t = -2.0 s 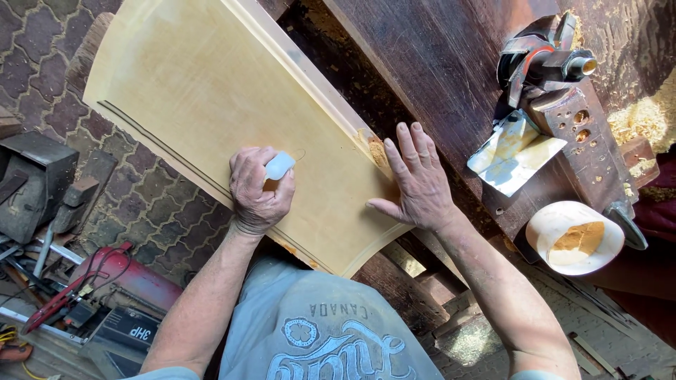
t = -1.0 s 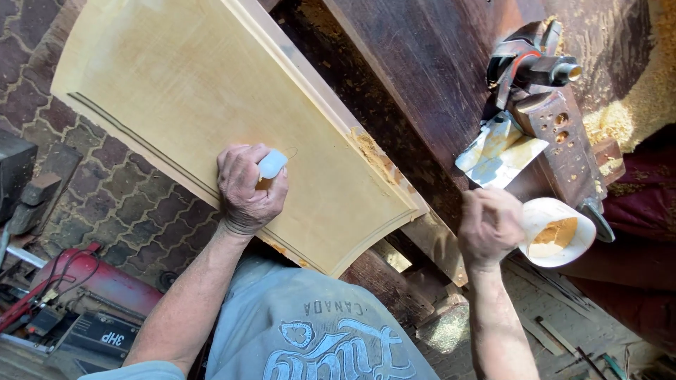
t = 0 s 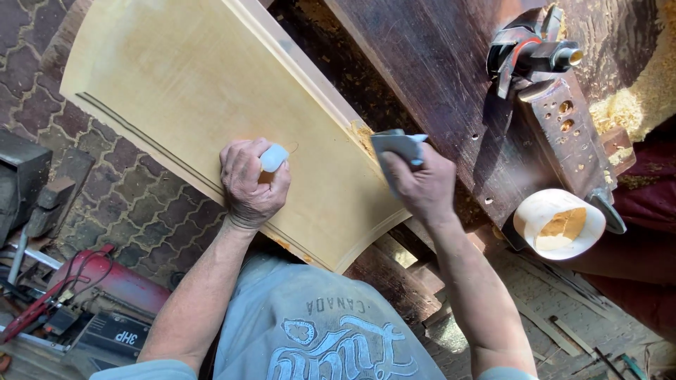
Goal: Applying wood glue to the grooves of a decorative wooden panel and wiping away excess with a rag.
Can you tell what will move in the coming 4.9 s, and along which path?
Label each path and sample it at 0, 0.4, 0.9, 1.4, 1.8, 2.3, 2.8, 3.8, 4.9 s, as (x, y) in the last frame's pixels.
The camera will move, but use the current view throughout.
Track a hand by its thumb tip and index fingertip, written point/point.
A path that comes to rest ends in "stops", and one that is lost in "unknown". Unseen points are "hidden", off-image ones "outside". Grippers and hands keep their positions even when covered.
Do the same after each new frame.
small white glue bottle: (274, 158) (272, 158) (276, 158) (275, 156) (275, 155) (278, 155) (365, 173) (371, 169) (346, 152)
folded blue-white sandpaper rag: (397, 151) (414, 169) (396, 129) (395, 147) (444, 178) (416, 156) (459, 218) (464, 210) (462, 207)
left hand: (284, 160)/(273, 149) (284, 161)/(272, 148) (287, 161)/(276, 149) (286, 160)/(275, 146) (286, 159)/(275, 147) (290, 161)/(281, 145) (352, 189)/(348, 185) (364, 185)/(355, 191) (342, 168)/(336, 171)
right hand: (396, 151)/(401, 145) (412, 164)/(416, 157) (394, 130)/(400, 119) (391, 153)/(396, 142) (434, 185)/(436, 171) (410, 160)/(413, 153) (448, 218)/(457, 215) (451, 207)/(460, 205) (450, 206)/(457, 203)

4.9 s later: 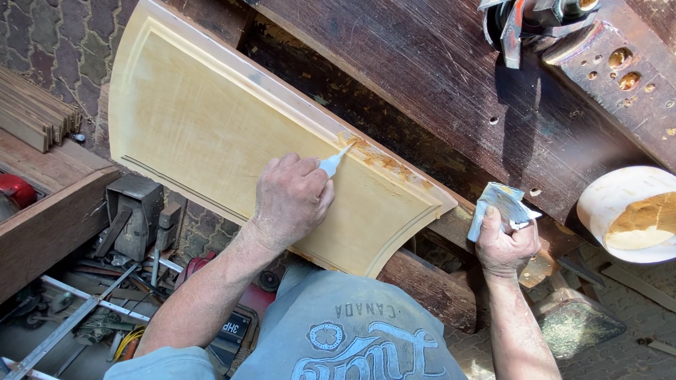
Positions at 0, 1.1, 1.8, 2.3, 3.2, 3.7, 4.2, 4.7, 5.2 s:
small white glue bottle: (328, 166) (346, 183) (353, 191) (350, 201) (302, 177) stops
folded blue-white sandpaper rag: (502, 208) (507, 210) (507, 251) (494, 261) stops
left hand: (327, 182)/(319, 186) (344, 199)/(335, 203) (347, 206)/(338, 209) (347, 215)/(335, 215) (309, 187)/(295, 185) stops
right hand: (490, 206)/(503, 202) (494, 207)/(507, 202) (494, 250)/(515, 246) (643, 242)/(646, 236) (414, 186)/(417, 188) (400, 175)/(405, 172) (422, 175)/(428, 169) (409, 175)/(421, 175) (399, 167)/(412, 170)

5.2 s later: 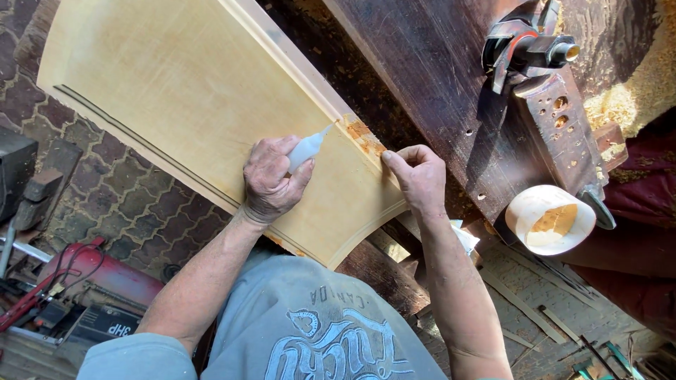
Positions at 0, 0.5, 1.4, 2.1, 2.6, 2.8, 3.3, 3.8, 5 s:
small white glue bottle: (305, 150) (335, 160) (313, 144) (304, 142) (306, 137) (311, 138) (305, 134) (302, 136) (278, 170)
folded blue-white sandpaper rag: (464, 239) (464, 239) (464, 239) (464, 239) (464, 239) (464, 239) (464, 239) (453, 230) (279, 69)
left hand: (310, 163)/(297, 163) (331, 173)/(325, 170) (319, 156)/(312, 138) (309, 152)/(298, 145) (310, 147)/(300, 138) (313, 148)/(303, 142) (311, 146)/(301, 140) (313, 149)/(304, 131) (277, 180)/(262, 173)
right hand: (386, 157)/(394, 162) (407, 212)/(404, 216) (555, 227)/(559, 225) (373, 159)/(379, 154) (379, 147)/(388, 146) (375, 150)/(389, 147) (356, 176)/(380, 123) (442, 226)/(447, 221) (308, 94)/(294, 66)

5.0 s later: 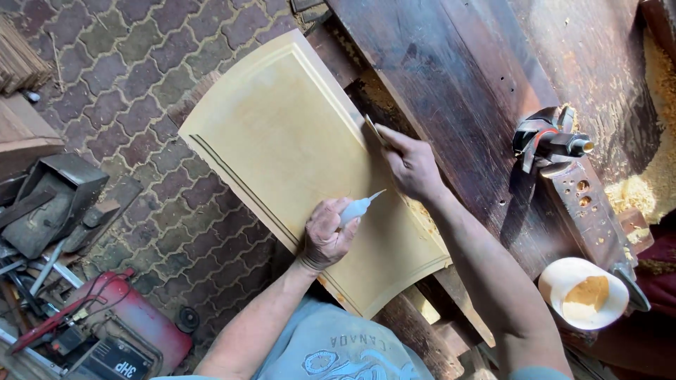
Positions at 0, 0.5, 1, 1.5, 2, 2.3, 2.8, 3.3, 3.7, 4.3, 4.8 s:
small white glue bottle: (355, 210) (354, 209) (495, 212) (533, 218) (533, 218) (533, 218) (533, 218) (533, 218) (533, 218) hidden hidden
folded blue-white sandpaper rag: (375, 133) (458, 265) (484, 280) (483, 301) stops
curved wooden panel with patched edge: (312, 174) (312, 174) (312, 174) (312, 174) (329, 173) (346, 174) (312, 190) (83, 209) (128, 178) hidden hidden
left hand: (358, 218)/(349, 209) (358, 216)/(350, 208) (502, 223)/(506, 210) (524, 229)/(525, 215) (215, 105)/(198, 108) (225, 86)/(208, 83) (157, 143)/(148, 113) unknown
right hand: (389, 153)/(381, 132) (468, 290)/(460, 268) (455, 291)/(488, 281) (460, 307)/(491, 295) (437, 290)/(432, 280) (430, 250)/(425, 243) (421, 281)/(410, 264) (261, 244)/(260, 233) (286, 277)/(297, 263) (310, 328)/(311, 326) (313, 313)/(312, 309)

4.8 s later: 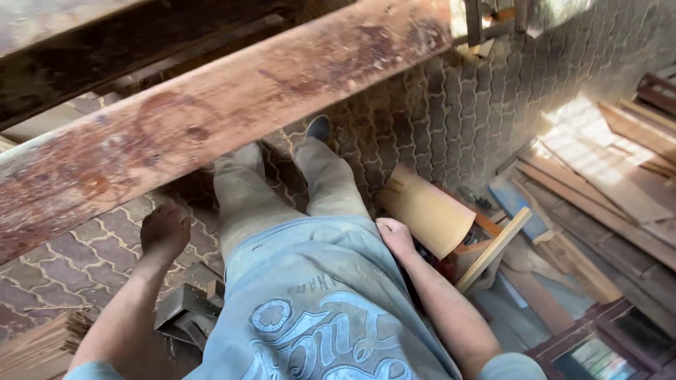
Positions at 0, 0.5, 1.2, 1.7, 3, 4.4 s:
curved wooden panel with two orange stripes and X mark: (426, 209) (426, 209) (426, 209) (432, 197) (377, 217) (201, 121)
left hand: (185, 215)/(182, 216) (224, 208)/(217, 211) (247, 207)/(238, 209) (261, 214)/(251, 218) (159, 262)/(185, 282) (62, 228)/(44, 247)
right hand: (379, 221)/(378, 218) (400, 230)/(394, 233) (383, 262)/(383, 267) (453, 216)/(460, 221) (499, 263)/(492, 241) (325, 68)/(357, 69)

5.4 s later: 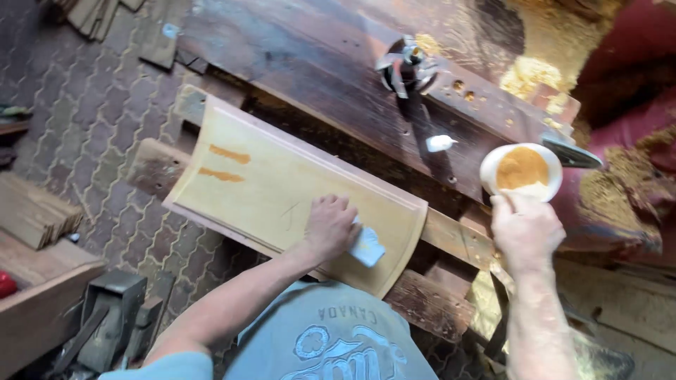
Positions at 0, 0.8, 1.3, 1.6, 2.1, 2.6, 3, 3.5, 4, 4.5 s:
small white glue bottle: (439, 142) (447, 140) (256, 175) (234, 188) (236, 184) (234, 185) (233, 182) (235, 187) (231, 185) (240, 186)
folded blue-white sandpaper rag: (367, 246) (353, 241) (353, 241) (353, 241) (353, 241) (353, 241) (372, 210) (365, 228) (300, 165) (223, 124)
left hand: (362, 226)/(353, 219) (439, 145)/(441, 137) (262, 173)/(250, 164) (235, 182)/(217, 171) (234, 182)/(209, 166) (235, 180)/(215, 168) (236, 181)/(216, 169) (233, 187)/(211, 175) (228, 184)/(205, 171) (231, 188)/(215, 173)
right hand: (494, 201)/(498, 198) (518, 191)/(525, 190) (363, 182)/(362, 180) (317, 193)/(316, 175) (284, 208)/(274, 162) (362, 245)/(381, 214) (381, 226)/(378, 201) (359, 238)/(379, 214) (294, 176)/(317, 162) (216, 136)/(239, 125)

